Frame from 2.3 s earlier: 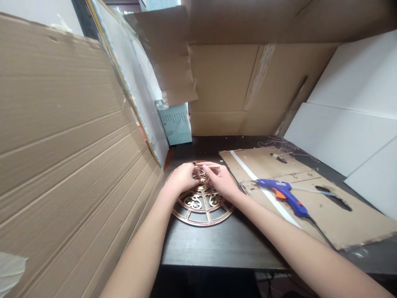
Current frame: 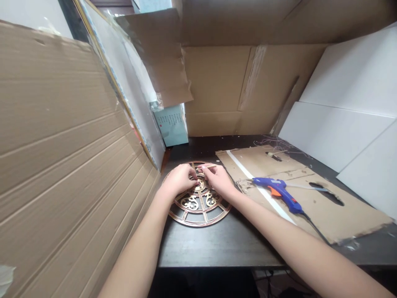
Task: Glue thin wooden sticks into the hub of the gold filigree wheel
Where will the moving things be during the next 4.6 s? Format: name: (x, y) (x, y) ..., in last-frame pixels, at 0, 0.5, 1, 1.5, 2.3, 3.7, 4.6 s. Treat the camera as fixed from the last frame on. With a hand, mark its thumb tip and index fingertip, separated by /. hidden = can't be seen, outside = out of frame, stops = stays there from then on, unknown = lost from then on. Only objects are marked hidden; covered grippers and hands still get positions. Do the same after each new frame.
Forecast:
thin wooden stick: (207, 167) (204, 169) (201, 177) hidden hidden hidden hidden
right hand: (201, 167)/(197, 171) (201, 176)/(202, 183) (202, 180)/(203, 188) (202, 182)/(207, 190) stops

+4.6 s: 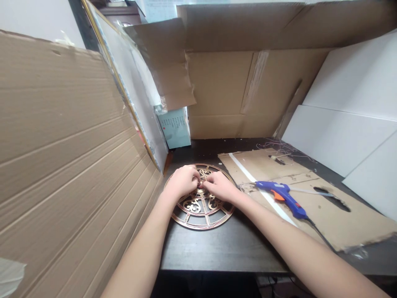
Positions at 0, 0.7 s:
left hand: (202, 179)/(198, 181) (198, 173)/(194, 174)
right hand: (205, 184)/(211, 191) (207, 179)/(204, 187)

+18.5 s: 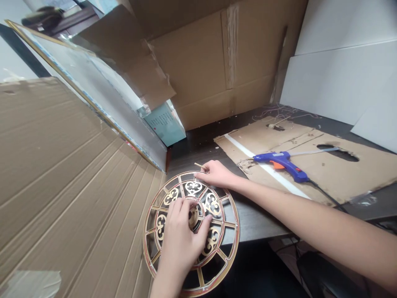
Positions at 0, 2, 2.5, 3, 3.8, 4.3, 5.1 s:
gold filigree wheel: (193, 218) (194, 216) (193, 216) (195, 220) (195, 223) (196, 224) (195, 234)
thin wooden stick: (199, 166) (202, 165) (202, 166) (201, 170) (203, 171) (203, 172) (179, 204)
right hand: (196, 176)/(207, 180) (195, 176)/(210, 180) (196, 177)/(210, 181) (197, 179)/(211, 183) (198, 181)/(211, 185) (199, 183)/(212, 186) (184, 222)/(184, 221)

